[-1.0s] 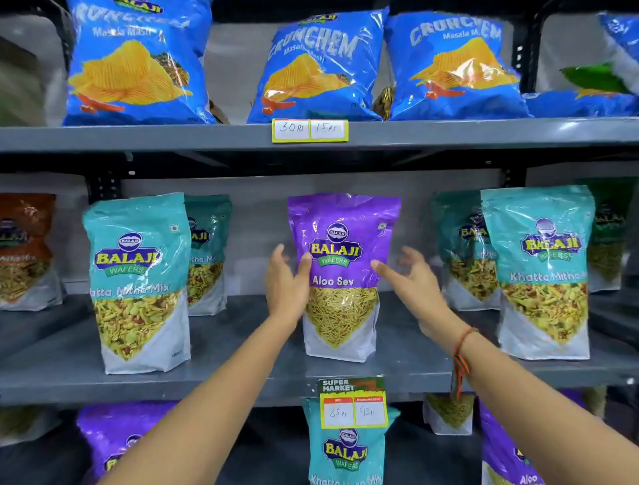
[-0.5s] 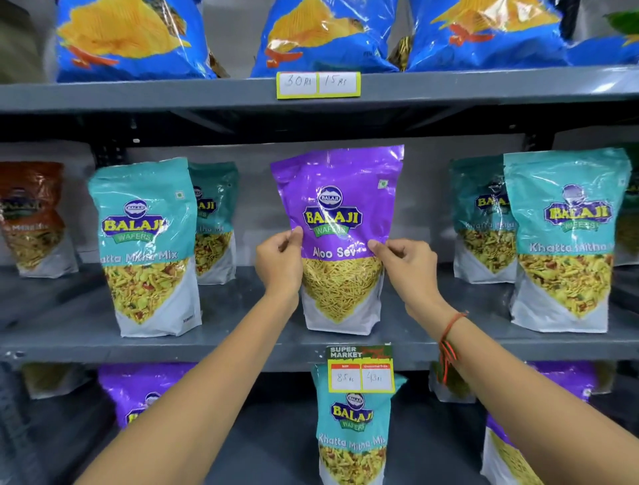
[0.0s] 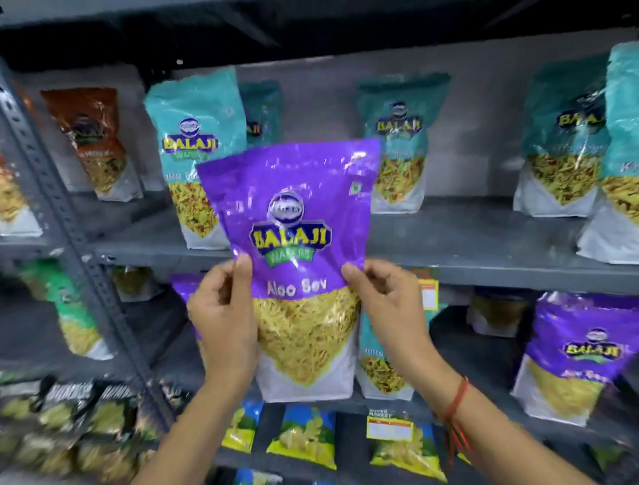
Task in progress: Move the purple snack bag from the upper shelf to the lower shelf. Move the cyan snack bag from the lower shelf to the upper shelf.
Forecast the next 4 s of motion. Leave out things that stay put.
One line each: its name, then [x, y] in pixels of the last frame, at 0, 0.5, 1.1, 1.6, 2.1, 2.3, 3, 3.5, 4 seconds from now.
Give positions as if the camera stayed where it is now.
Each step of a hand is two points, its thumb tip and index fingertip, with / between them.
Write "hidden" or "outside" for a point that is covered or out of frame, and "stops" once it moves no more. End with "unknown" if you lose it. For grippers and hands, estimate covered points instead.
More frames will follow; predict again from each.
purple Balaji Aloo Sev snack bag: [298, 272] [292, 339] [299, 327] stops
cyan Balaji Khatta Mitha Mix snack bag: [382, 350] [382, 350] [382, 350] [390, 344] [393, 398] [402, 375] [399, 173] [396, 175] [404, 175]
left hand: [243, 260]/[254, 272] [262, 333]/[262, 356] [273, 328]/[266, 323] [365, 335]/[363, 344] [360, 383]/[360, 399] [360, 355]/[363, 366] [361, 145]/[362, 161] [367, 166]/[344, 155] [391, 241]/[372, 215]
right hand: [345, 266]/[351, 292] [320, 338]/[329, 353] [326, 338]/[331, 323] [413, 348]/[409, 350] [426, 383]/[436, 413] [447, 355]/[440, 366] [442, 147]/[456, 178] [424, 175]/[436, 165] [404, 238]/[425, 199]

